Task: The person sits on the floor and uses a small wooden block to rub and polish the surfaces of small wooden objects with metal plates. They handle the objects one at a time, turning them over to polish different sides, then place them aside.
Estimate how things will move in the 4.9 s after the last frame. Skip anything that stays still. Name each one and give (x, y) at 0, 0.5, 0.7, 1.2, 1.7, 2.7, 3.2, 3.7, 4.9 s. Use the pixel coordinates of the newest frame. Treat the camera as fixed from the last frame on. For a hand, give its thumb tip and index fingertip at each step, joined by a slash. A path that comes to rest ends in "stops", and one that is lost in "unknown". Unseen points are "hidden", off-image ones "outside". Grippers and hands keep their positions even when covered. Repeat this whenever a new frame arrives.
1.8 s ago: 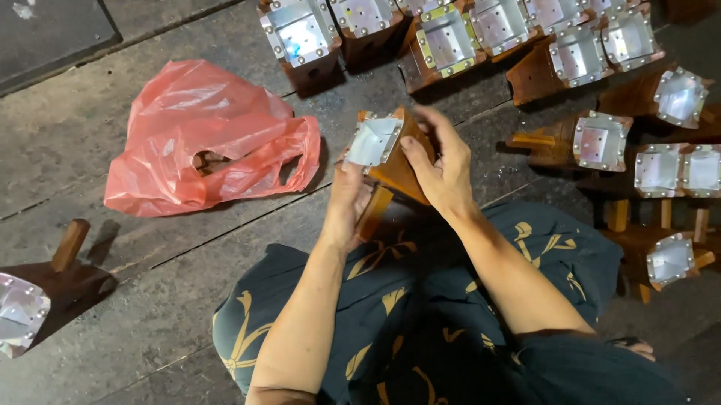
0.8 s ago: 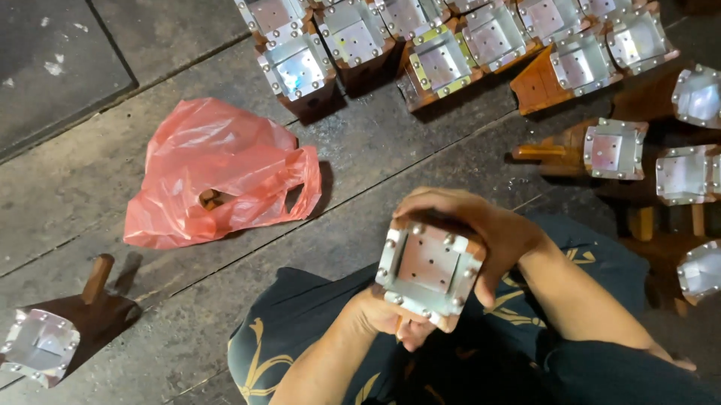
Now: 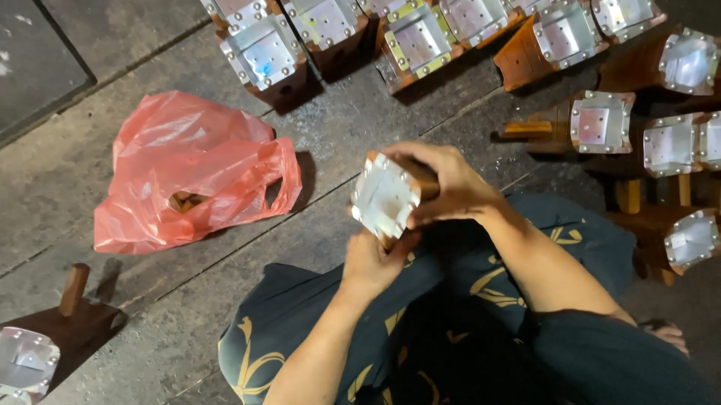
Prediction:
tapered wooden holder with metal top: (394, 195) (393, 189) (396, 189) (371, 182) (360, 222) (405, 154) (406, 144) (401, 144) (409, 139)
small wooden handle with screw: hidden hidden hidden hidden hidden (380, 203) (382, 187) (379, 187) (372, 189)
left hand: (419, 226)/(392, 238) (395, 230)/(397, 248) (401, 232)/(400, 258) (344, 200)/(345, 206) (355, 197)/(352, 214) (373, 198)/(373, 192) (386, 198)/(386, 190) (382, 197)/(377, 187) (377, 198)/(373, 189)
right hand: (406, 231)/(384, 154) (412, 205)/(383, 149) (410, 211)/(387, 151) (363, 225)/(385, 138) (354, 289)/(364, 175) (431, 178)/(400, 113) (433, 141)/(395, 122) (419, 136)/(398, 126) (423, 122)/(405, 133)

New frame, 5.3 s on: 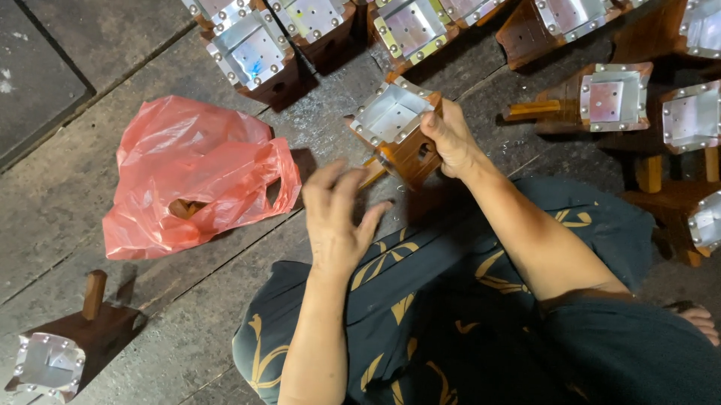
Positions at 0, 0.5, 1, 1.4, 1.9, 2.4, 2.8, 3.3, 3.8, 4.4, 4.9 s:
small wooden handle with screw: (367, 175) (367, 184) (367, 178) (357, 183) (358, 190) (352, 190) (362, 181) (361, 189) (363, 177) (333, 194) (336, 194)
left hand: (391, 201)/(362, 171) (373, 192)/(365, 182) (366, 192)/(369, 184) (388, 203)/(339, 165) (381, 200)/(342, 175) (353, 189)/(347, 190) (363, 190)/(359, 185) (372, 194)/(362, 174) (368, 187)/(370, 177) (322, 179)/(327, 181) (335, 186)/(337, 179)
right hand: (408, 113)/(403, 126) (403, 112)/(397, 138) (404, 113)/(400, 137) (409, 110)/(401, 130) (383, 95)/(374, 107) (398, 104)/(388, 128) (412, 93)/(387, 115) (418, 91)/(387, 109) (407, 99)/(382, 119) (431, 81)/(394, 87) (440, 85)/(365, 124)

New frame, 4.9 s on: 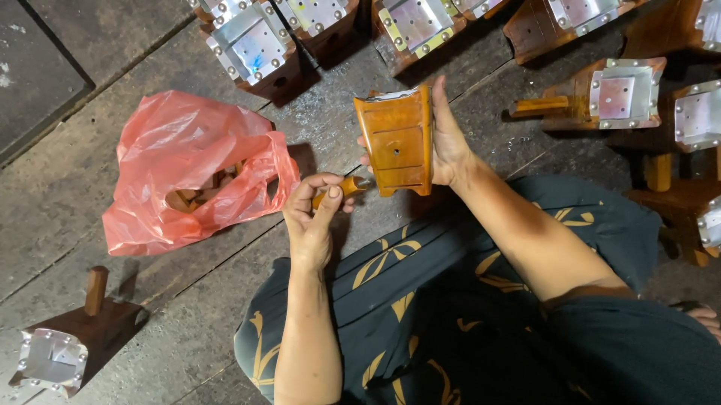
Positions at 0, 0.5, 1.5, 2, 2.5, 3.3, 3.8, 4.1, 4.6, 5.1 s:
tapered wooden holder with metal top: (397, 139) (389, 148) (388, 150) (386, 152) (374, 154) (352, 155) (346, 152) (346, 152) (353, 156) (362, 163)
small wooden handle with screw: (337, 192) (345, 197) (370, 216) (371, 217) (355, 189) (336, 191) (357, 195) (358, 196) hidden hidden
left hand: (335, 184)/(337, 176) (355, 194)/(352, 184) (383, 209)/(382, 200) (385, 211)/(384, 202) (337, 178)/(350, 175) (326, 178)/(337, 173) (353, 183)/(362, 181) (355, 179)/(365, 182) (289, 138)/(286, 126) (369, 186)/(345, 161)
right hand: (444, 81)/(366, 121) (431, 90)/(364, 110) (413, 84)/(374, 123) (406, 86)/(360, 126) (389, 106)/(384, 131) (361, 162)/(351, 135) (358, 149)/(352, 172) (358, 189)/(340, 174) (359, 185)/(381, 126) (372, 189)/(379, 147)

